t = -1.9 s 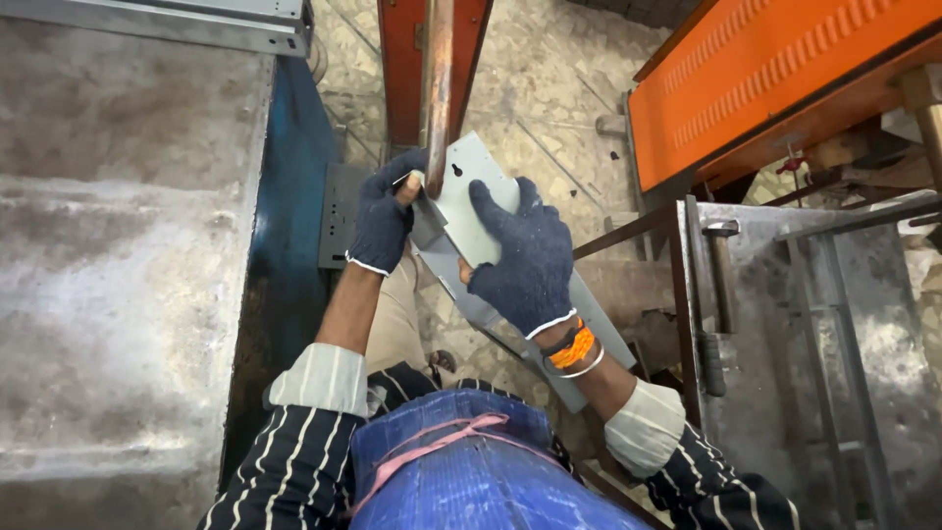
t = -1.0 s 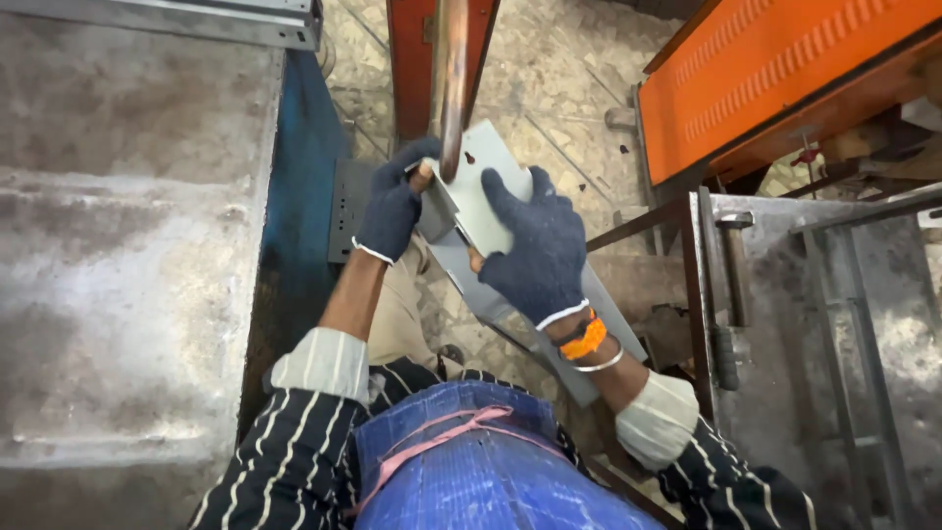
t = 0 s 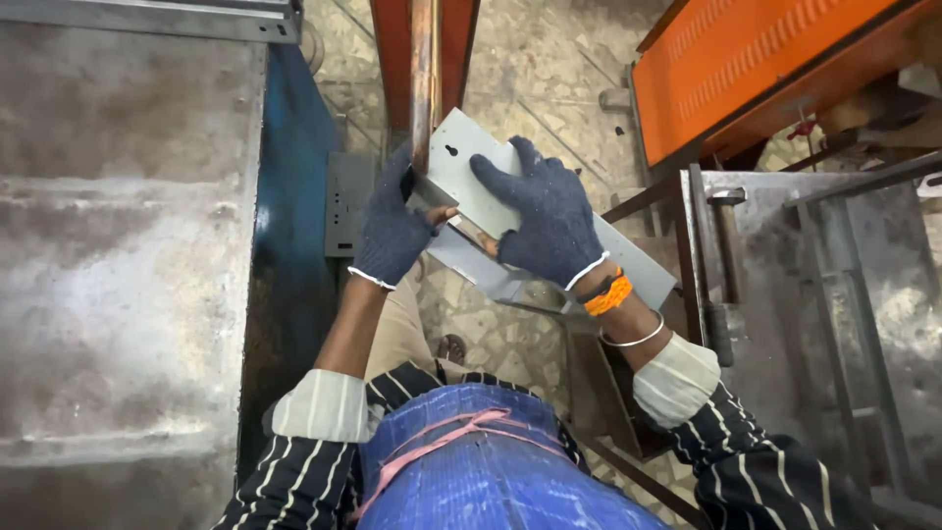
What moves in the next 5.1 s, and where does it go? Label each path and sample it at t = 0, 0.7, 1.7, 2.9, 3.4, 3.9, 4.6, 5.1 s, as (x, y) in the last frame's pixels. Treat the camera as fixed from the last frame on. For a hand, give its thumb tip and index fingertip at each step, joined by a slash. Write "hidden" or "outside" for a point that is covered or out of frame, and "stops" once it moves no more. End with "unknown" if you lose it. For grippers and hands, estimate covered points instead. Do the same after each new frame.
grey sheet-metal frame: (530, 236) (536, 230) (537, 235) (540, 260) (562, 272) (559, 268) (403, 242) (458, 279)
small flat metal strip: hidden hidden hidden hidden (414, 185) (420, 163) (585, 235) (458, 232)
left hand: (458, 211)/(424, 144) (445, 209)/(414, 152) (442, 215)/(414, 159) (426, 190)/(430, 162) (409, 203)/(419, 213) (407, 186)/(409, 204) (548, 275)/(562, 250) (338, 238)/(326, 216)
right hand: (483, 238)/(475, 158) (490, 246)/(474, 163) (490, 241)/(478, 163) (495, 255)/(505, 163) (523, 290)/(588, 166) (677, 343)/(768, 209) (518, 296)/(525, 276) (519, 315)/(546, 312)

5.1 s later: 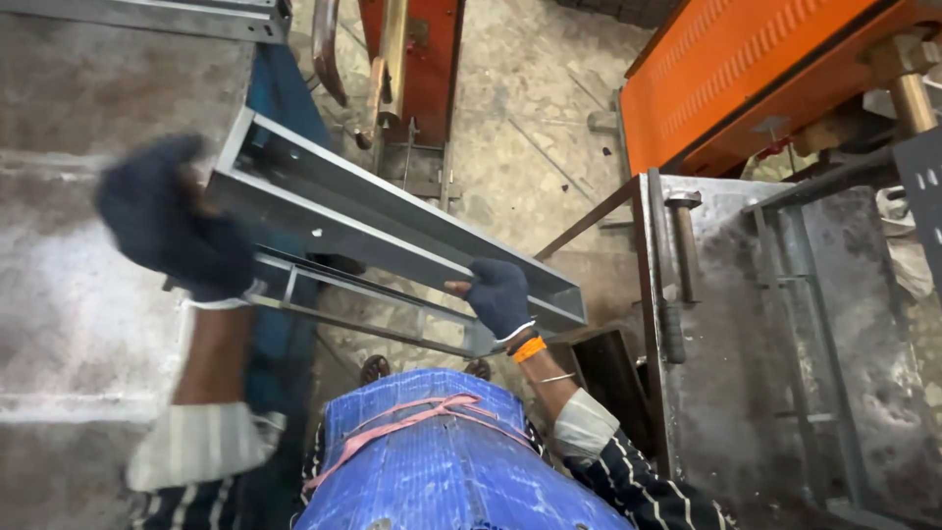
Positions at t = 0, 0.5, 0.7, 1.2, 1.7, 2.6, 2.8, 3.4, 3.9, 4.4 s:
grey sheet-metal frame: (386, 247) (383, 281) (337, 299) (310, 314) (413, 287) (511, 291) (514, 290) (525, 303) (521, 295) (501, 288)
small flat metal strip: (379, 198) (280, 195) (332, 203) (349, 190) (446, 183) (537, 177) (541, 182) (562, 199) (556, 191) (530, 183)
wooden-handled hammer: (686, 243) (686, 243) (686, 243) (686, 243) (686, 243) (692, 294) (659, 335) (619, 321) (617, 325) (577, 321)
left hand: (204, 155)/(206, 143) (260, 205)/(265, 230) (308, 208)/(321, 234) (333, 202)/(340, 227) (431, 193)/(432, 220) (526, 190)/(524, 202) (528, 194)/(526, 211) (548, 207)/(544, 216) (540, 200)/(538, 217) (515, 194)/(516, 202)
right hand: (444, 285)/(472, 284) (469, 294)/(479, 280) (449, 308)/(462, 291) (435, 276)/(434, 257) (605, 263)/(621, 245) (687, 311)/(655, 307) (678, 307)/(651, 306) (675, 301)/(634, 294) (642, 286)/(610, 291) (619, 296)/(583, 295)

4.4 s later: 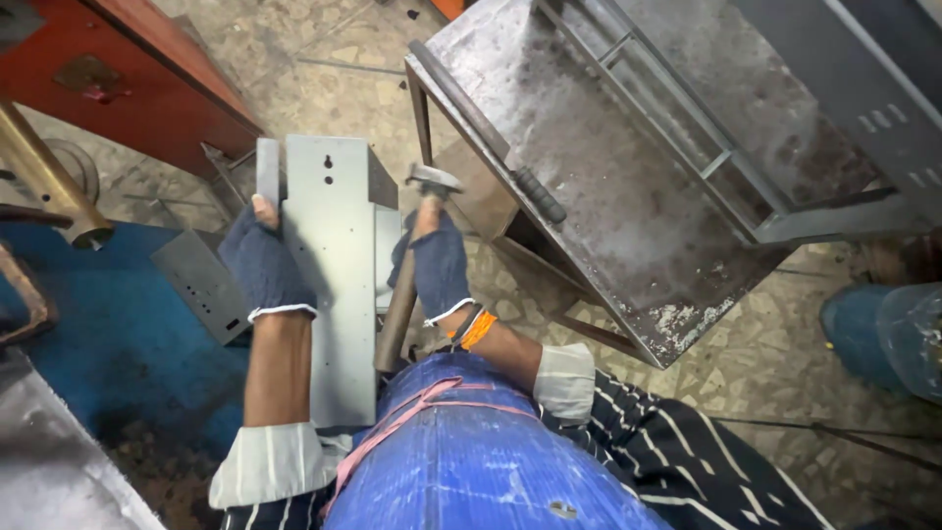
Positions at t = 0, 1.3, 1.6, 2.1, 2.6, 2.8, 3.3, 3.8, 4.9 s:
grey sheet-metal frame: (336, 283) (327, 290) (335, 288) (344, 287) (341, 294) (334, 293) (299, 314) (216, 408) (109, 378)
small flat metal strip: (266, 169) (259, 180) (268, 183) (268, 184) (272, 194) (258, 195) (200, 227) (75, 361) outside
wooden-handled hammer: (412, 262) (404, 188) (406, 170) (407, 188) (427, 187) (486, 93) (447, 111) stops
left hand: (257, 195)/(276, 196) (244, 207)/(264, 204) (255, 209)/(277, 204) (254, 212)/(283, 214) (255, 216)/(281, 217) (243, 219)/(273, 224) (187, 252)/(223, 253) (70, 394)/(99, 385) outside
right hand: (434, 206)/(408, 229) (394, 189)/(406, 161) (380, 168)/(381, 135) (388, 187)/(386, 158) (425, 182)/(424, 150) (482, 94)/(483, 80) (456, 137)/(452, 109) (217, 339)/(171, 271) (109, 321)/(73, 208)

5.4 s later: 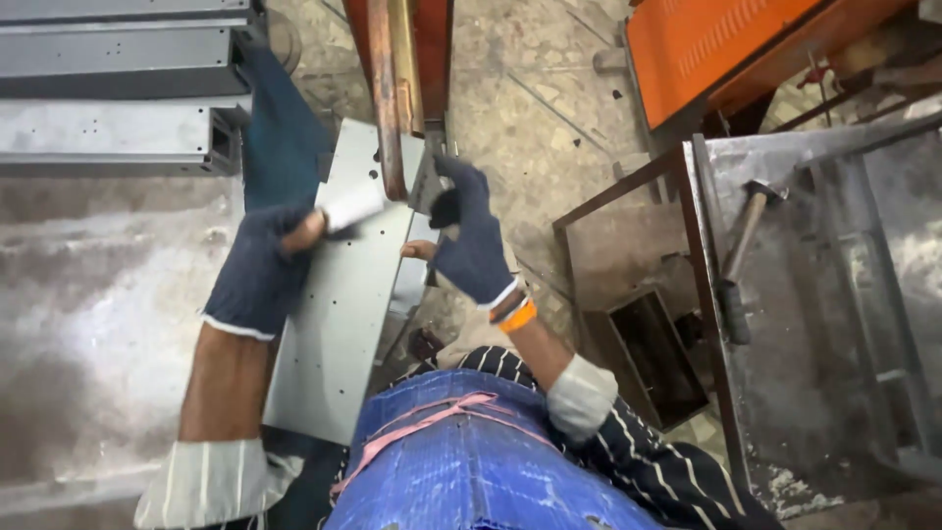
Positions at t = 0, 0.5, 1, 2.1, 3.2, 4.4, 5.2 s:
grey sheet-metal frame: (346, 287) (371, 293) (373, 296) (377, 291) (381, 310) (384, 315) (384, 307)
small flat metal strip: (350, 206) (473, 217) (462, 167) (455, 157) hidden hidden hidden
left hand: (318, 212)/(339, 221) (371, 235)/(343, 174) (379, 220)/(357, 165) (382, 205)/(363, 165) (389, 224)/(377, 181) (393, 234)/(383, 190) (392, 222)/(384, 180)
right hand: (397, 263)/(443, 163) (490, 233)/(483, 223) (486, 200)/(473, 161) (452, 159)/(430, 140) (458, 183)/(450, 162) (430, 229)/(461, 174) (436, 224)/(462, 164)

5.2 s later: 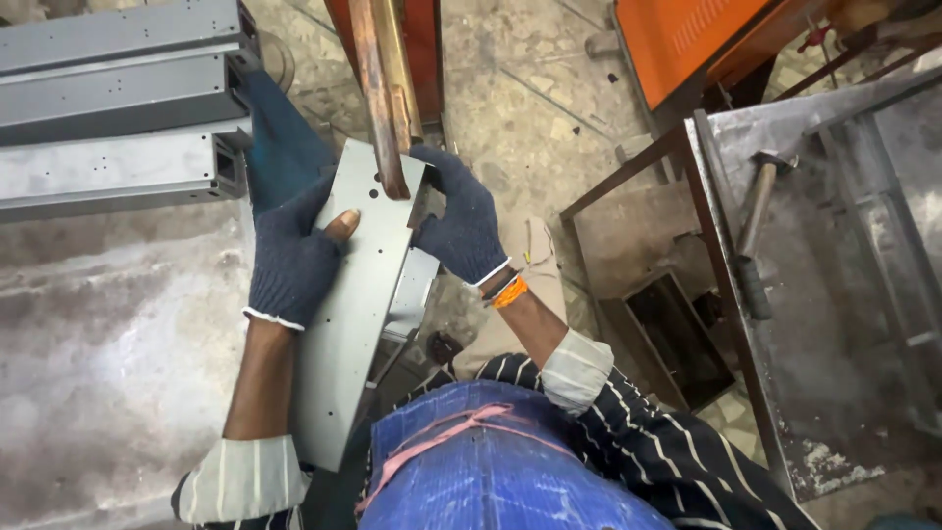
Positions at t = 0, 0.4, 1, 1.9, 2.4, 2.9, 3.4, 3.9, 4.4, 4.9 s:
grey sheet-metal frame: (353, 302) (359, 283) (291, 255) (355, 301) (347, 347) (444, 389) (530, 347) (924, 437) outside outside
small flat metal strip: hidden hidden hidden (456, 215) (458, 237) (505, 260) (570, 216) (672, 177) (689, 204) (678, 221)
left hand: (353, 215)/(342, 175) (365, 191)/(355, 155) (343, 165)/(302, 132) (347, 198)/(347, 221) (339, 233)/(353, 241) (490, 267)/(485, 235) (577, 244)/(572, 258) (693, 190)/(691, 191) (705, 214)/(701, 229) (698, 226)/(692, 243)
right hand: (399, 214)/(417, 151) (414, 196)/(433, 131) (402, 251)/(429, 170) (458, 218)/(449, 192) (474, 257)/(474, 253) (526, 243)/(519, 230) (610, 371)/(618, 343) (825, 426)/(880, 425) outside outside

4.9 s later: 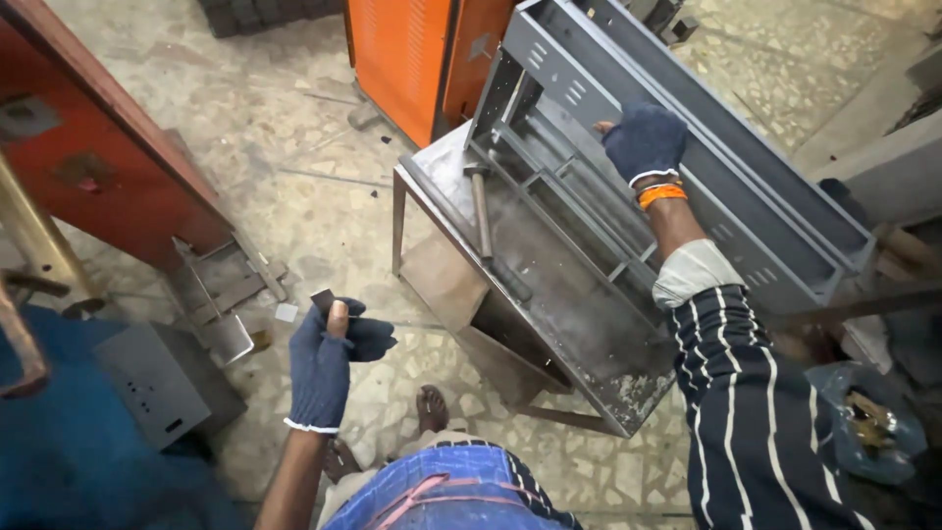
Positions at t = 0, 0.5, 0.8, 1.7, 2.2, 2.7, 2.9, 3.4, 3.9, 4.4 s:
grey sheet-metal frame: (640, 191) (651, 182) (645, 176) (501, 258) (501, 258) (501, 258) hidden hidden hidden hidden
small flat metal strip: (324, 303) (340, 293) (346, 291) (204, 474) outside hidden hidden hidden hidden hidden
left hand: (338, 302)/(361, 310) (353, 295)/(377, 304) (357, 295)/(381, 303) (223, 443)/(242, 445) outside outside outside/(182, 528) outside outside (198, 526)/(192, 513)
right hand: (593, 125)/(626, 122) (602, 120)/(633, 120) (598, 122)/(630, 122) (259, 404)/(248, 393) outside/(156, 510) (130, 511)/(118, 492) (101, 526)/(77, 514) (152, 509)/(140, 498) (405, 345)/(402, 332) (472, 263)/(486, 250)

